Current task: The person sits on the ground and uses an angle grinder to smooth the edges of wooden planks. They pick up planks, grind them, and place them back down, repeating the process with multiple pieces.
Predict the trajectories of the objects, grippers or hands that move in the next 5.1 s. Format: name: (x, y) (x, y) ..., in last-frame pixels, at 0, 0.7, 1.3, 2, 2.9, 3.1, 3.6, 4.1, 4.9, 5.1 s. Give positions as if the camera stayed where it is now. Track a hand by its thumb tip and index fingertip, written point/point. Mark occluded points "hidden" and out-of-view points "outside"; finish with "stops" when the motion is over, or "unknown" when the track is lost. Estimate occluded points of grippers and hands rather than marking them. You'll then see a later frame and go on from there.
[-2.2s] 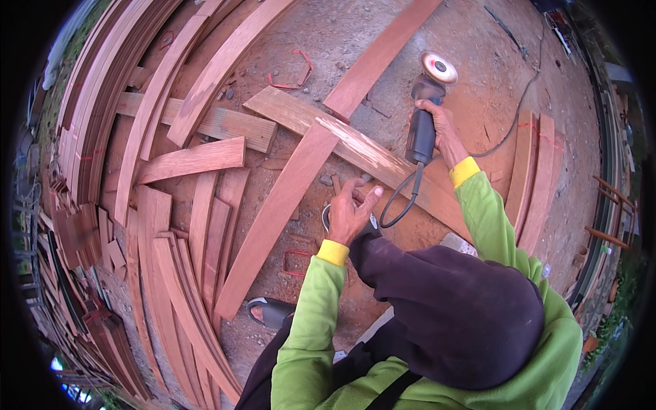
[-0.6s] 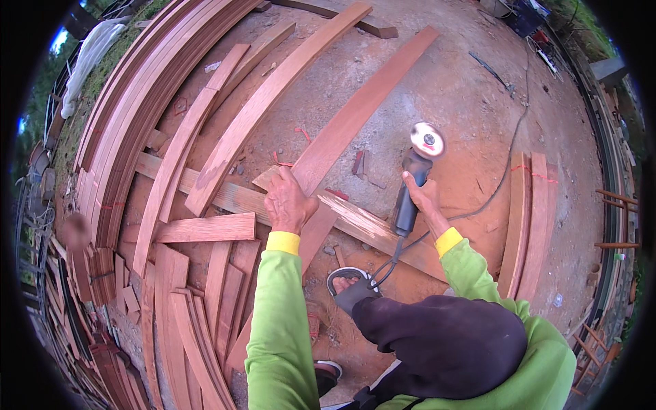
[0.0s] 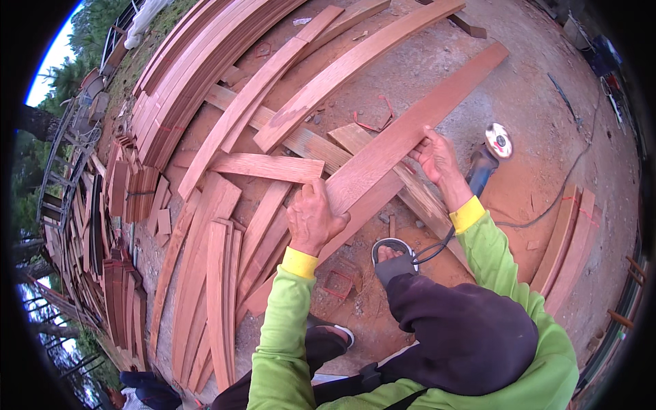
reddish wooden plank: (412, 125) (351, 67) (342, 67) stops
reddish wooden plank: (336, 236) (336, 236) (336, 236) (312, 258) (199, 234) hidden hidden hidden hidden hidden
small stack of long wooden planks: (221, 302) (221, 302) (221, 302) (221, 302) (221, 302) (221, 302) (221, 302) (221, 302) (200, 376) (194, 363)
left hand: (341, 212)/(318, 188) (277, 160)/(256, 142) (251, 150)/(219, 137) (312, 280)/(293, 255) (188, 239)/(184, 234) (89, 248)/(94, 259) (227, 265)/(223, 269) (261, 285)/(247, 282) (245, 301)/(221, 293) (244, 303)/(221, 292)
right hand: (423, 128)/(413, 130) (346, 75)/(341, 74) (379, 89)/(377, 88) (387, 198)/(359, 184) (387, 193)/(389, 154) (410, 195)/(411, 173) (411, 207)/(408, 194) (404, 215)/(401, 208) (404, 218)/(404, 209) (406, 222)/(405, 213)

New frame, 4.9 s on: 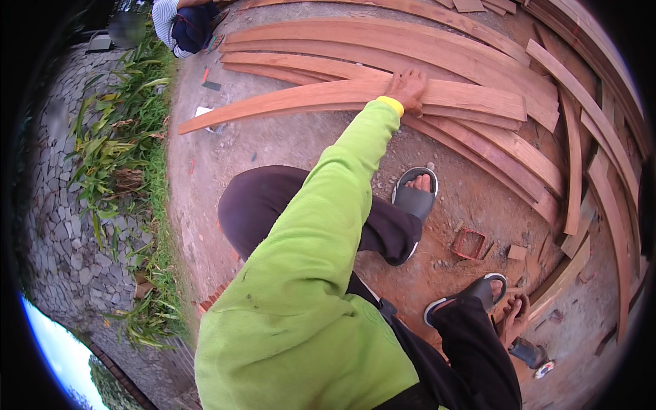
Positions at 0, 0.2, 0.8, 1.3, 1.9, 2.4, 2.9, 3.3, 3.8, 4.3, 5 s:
small stack of long wooden planks: (359, 96) (374, 92) (420, 95) (498, 208) (511, 239) (519, 244) (519, 240) (497, 215) (514, 236) (531, 253) (529, 256)
left hand: (417, 114)/(420, 82) (412, 112)/(420, 81) (392, 113)/(401, 84) (459, 211)/(477, 190) (467, 231)/(479, 202) (473, 234)/(485, 204) (472, 224)/(483, 199) (464, 218)/(475, 191) (486, 231)/(498, 203) (490, 247)/(502, 217) (488, 245)/(499, 219)
right hand: (520, 301)/(522, 294) (518, 303)/(520, 298) (526, 303)/(530, 299) (590, 254)/(586, 248) (562, 260)/(564, 247) (563, 262)/(566, 247) (566, 261)/(569, 244) (548, 278)/(546, 273) (539, 262)/(546, 258) (555, 276)/(556, 266) (550, 278)/(560, 270)

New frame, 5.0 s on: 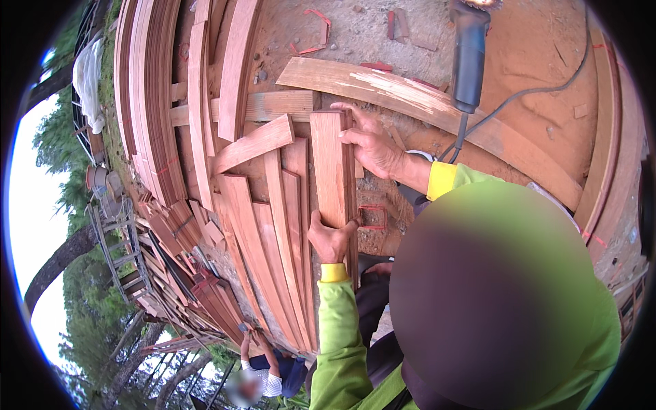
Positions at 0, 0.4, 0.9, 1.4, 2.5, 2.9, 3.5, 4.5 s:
small stack of long wooden planks: (333, 190) (329, 188) (330, 188) (333, 189) (342, 178) stops
left hand: (357, 219)/(331, 216) (353, 217)/(329, 217) (353, 217)/(334, 211) (356, 219)/(330, 216) (368, 205)/(330, 196) (368, 204)/(331, 195) (368, 207)/(334, 198) (368, 206)/(330, 194)
right hand: (340, 137)/(330, 110) (326, 122)/(320, 106) (324, 132)/(320, 109) (325, 136)/(326, 113) (346, 142)/(334, 118) (351, 119)/(336, 118) (343, 89)/(320, 121) (337, 110)/(315, 120)

